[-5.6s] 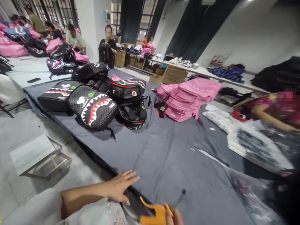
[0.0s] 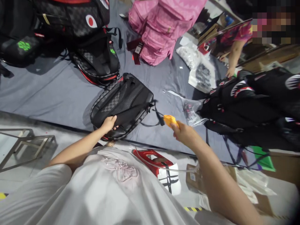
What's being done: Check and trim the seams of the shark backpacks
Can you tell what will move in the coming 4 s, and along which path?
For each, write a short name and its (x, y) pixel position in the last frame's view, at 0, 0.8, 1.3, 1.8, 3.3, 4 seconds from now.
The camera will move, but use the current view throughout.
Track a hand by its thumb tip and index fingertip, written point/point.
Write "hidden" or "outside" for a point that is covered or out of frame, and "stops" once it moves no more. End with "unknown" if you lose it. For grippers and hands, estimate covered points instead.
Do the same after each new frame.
orange air blow gun: (170, 121) (135, 149) (125, 145) (125, 146) (132, 159) (160, 157)
black checkered shark backpack: (123, 106) (127, 106) (123, 110) (122, 106) (139, 123) (139, 122)
left hand: (117, 118)/(119, 122) (98, 107)/(101, 110) (105, 108)/(109, 114) (102, 105)/(106, 111) (124, 153)/(135, 142) (129, 121)/(133, 119)
right hand: (164, 129)/(164, 134) (135, 155)/(135, 155) (123, 148)/(126, 147) (123, 148)/(123, 149) (137, 155)/(132, 155) (160, 157)/(153, 155)

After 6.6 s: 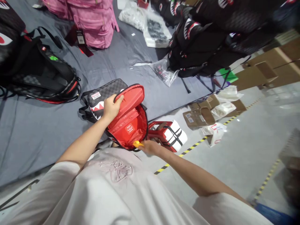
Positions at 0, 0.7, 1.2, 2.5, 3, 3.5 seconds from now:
orange air blow gun: (138, 144) (146, 128) (124, 128) hidden hidden (134, 107)
black checkered shark backpack: (117, 114) (119, 114) (119, 108) (123, 106) hidden hidden
left hand: (123, 96)/(117, 104) (125, 97)/(117, 105) (138, 100)/(128, 105) (133, 139)/(133, 137) unknown
right hand: (141, 142)/(144, 144) (144, 127)/(143, 134) (128, 124)/(127, 129) unknown

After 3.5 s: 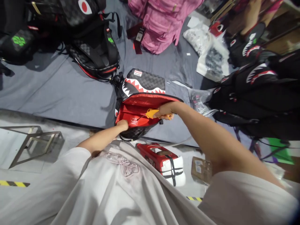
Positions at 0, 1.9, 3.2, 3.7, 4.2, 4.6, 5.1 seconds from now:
orange air blow gun: (154, 114) (135, 121) (118, 119) (116, 127) (132, 106) (121, 94) (119, 83)
black checkered shark backpack: (94, 53) (96, 99) (102, 102) (115, 104) (114, 103) stops
right hand: (151, 113)/(160, 113) (130, 119)/(127, 122) (115, 121)/(118, 122) (113, 129)/(115, 136) (135, 100)/(128, 108) (122, 97)/(125, 100) (116, 88)/(121, 93)

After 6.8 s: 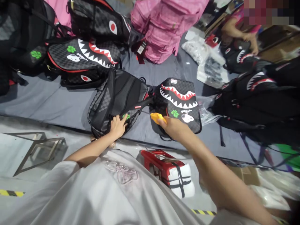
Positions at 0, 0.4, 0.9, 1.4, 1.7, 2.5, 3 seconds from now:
orange air blow gun: (158, 118) (139, 142) (121, 133) (128, 132) (129, 136) (112, 150) (115, 149)
black checkered shark backpack: (120, 103) (121, 104) (123, 101) stops
left hand: (126, 124)/(127, 115) (98, 105)/(99, 107) (100, 103)/(109, 110) (98, 101)/(110, 110) (96, 100)/(109, 109) (103, 100)/(110, 108) (112, 127)/(123, 119)
right hand: (161, 116)/(166, 119) (140, 145)/(142, 148) (118, 135)/(122, 137) (126, 135)/(128, 138) (127, 138)/(129, 142) (110, 153)/(111, 156) (114, 150)/(115, 153)

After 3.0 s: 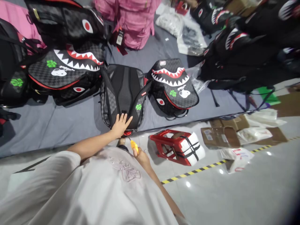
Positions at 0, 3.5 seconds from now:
orange air blow gun: (135, 147) (147, 127)
left hand: (124, 129)/(132, 118) (126, 81)/(119, 91)
right hand: (135, 149)/(136, 151) (141, 130)/(145, 130)

